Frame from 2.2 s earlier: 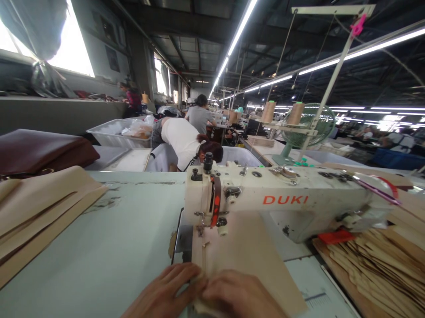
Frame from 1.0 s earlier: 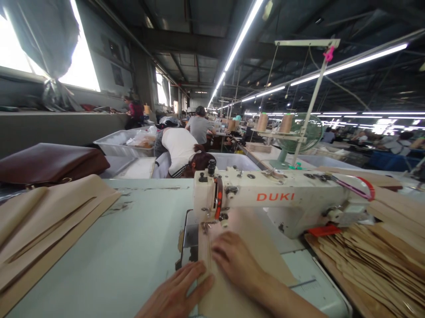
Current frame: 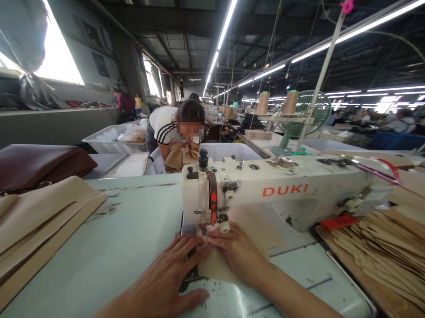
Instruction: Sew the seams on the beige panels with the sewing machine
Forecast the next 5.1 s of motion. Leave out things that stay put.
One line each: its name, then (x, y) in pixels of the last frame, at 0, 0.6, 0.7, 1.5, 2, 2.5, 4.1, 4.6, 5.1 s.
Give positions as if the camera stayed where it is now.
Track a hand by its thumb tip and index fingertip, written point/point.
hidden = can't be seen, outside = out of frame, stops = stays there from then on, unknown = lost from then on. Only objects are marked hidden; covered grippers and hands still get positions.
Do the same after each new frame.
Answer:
beige fabric panel with seam: (239, 237) (239, 231) (239, 231) (242, 233) (244, 230) (224, 285) (256, 268) (260, 267) (236, 297)
left hand: (203, 295)/(213, 248) (205, 284)/(212, 240) (206, 283)/(212, 240) (208, 282)/(213, 241) (208, 284)/(213, 242) (196, 250)/(199, 251) (201, 263)/(204, 235) (199, 262)/(204, 236) (162, 282)/(174, 269)
right hand: (214, 246)/(202, 242) (216, 241)/(206, 235) (218, 240)/(207, 236) (223, 234)/(220, 223) (223, 235)/(220, 224) unknown

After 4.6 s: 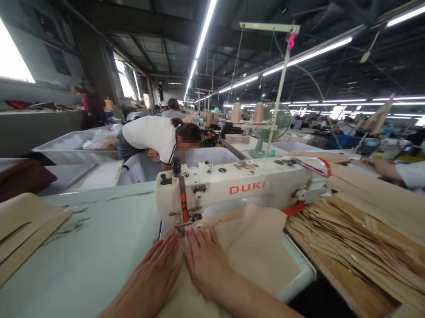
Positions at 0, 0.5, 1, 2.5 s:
beige fabric panel with seam: (232, 256) (211, 286) (203, 297) (219, 314)
purple-handled thread snips: (312, 168) (312, 168) (310, 168) (183, 275)
left hand: (178, 263)/(182, 238) (139, 286)/(152, 274) (138, 277)/(140, 288) (157, 274)/(163, 277)
right hand: (185, 250)/(186, 229) (297, 197)/(301, 183) (308, 167)/(312, 171) (190, 284)/(196, 282)

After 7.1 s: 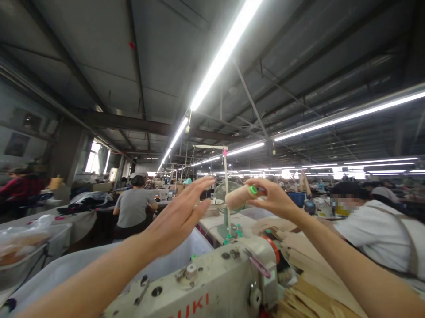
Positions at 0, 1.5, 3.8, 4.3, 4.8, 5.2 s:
beige thread spool: (239, 197) (263, 247) (215, 195) stops
right hand: (249, 202)/(246, 185) (290, 247)/(279, 224) (217, 182)/(217, 184) (225, 197)/(225, 203) (229, 208)/(227, 216) (241, 218)/(238, 226)

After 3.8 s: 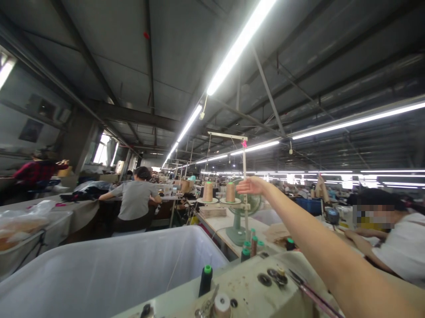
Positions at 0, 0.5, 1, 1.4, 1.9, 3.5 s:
right hand: (237, 176)/(237, 179) (264, 193)/(259, 203) (278, 210)/(271, 221) (304, 228)/(292, 239) (311, 229)/(299, 242) unknown

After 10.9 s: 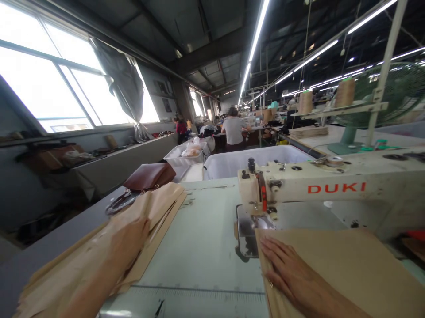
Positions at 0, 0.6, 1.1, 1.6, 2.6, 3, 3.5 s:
rectangular beige fabric panel: (332, 274) (329, 274) (349, 309) (360, 306) (359, 296) (357, 298) (356, 298)
beige fabric panel with slit: (126, 234) (108, 245) (186, 242) (232, 288) (236, 268) (233, 272) (234, 273)
left hand: (151, 221)/(148, 225) (119, 209)/(119, 213) (221, 231)/(225, 229) (248, 256)/(245, 233) (255, 251)/(253, 234) (257, 272)/(259, 243) (259, 267)/(262, 245)
right hand: (265, 273)/(258, 246) (266, 275)/(258, 248) (267, 276)/(259, 247) (273, 271)/(260, 247) (277, 281)/(265, 265) (276, 280)/(263, 260) (277, 274)/(264, 260)

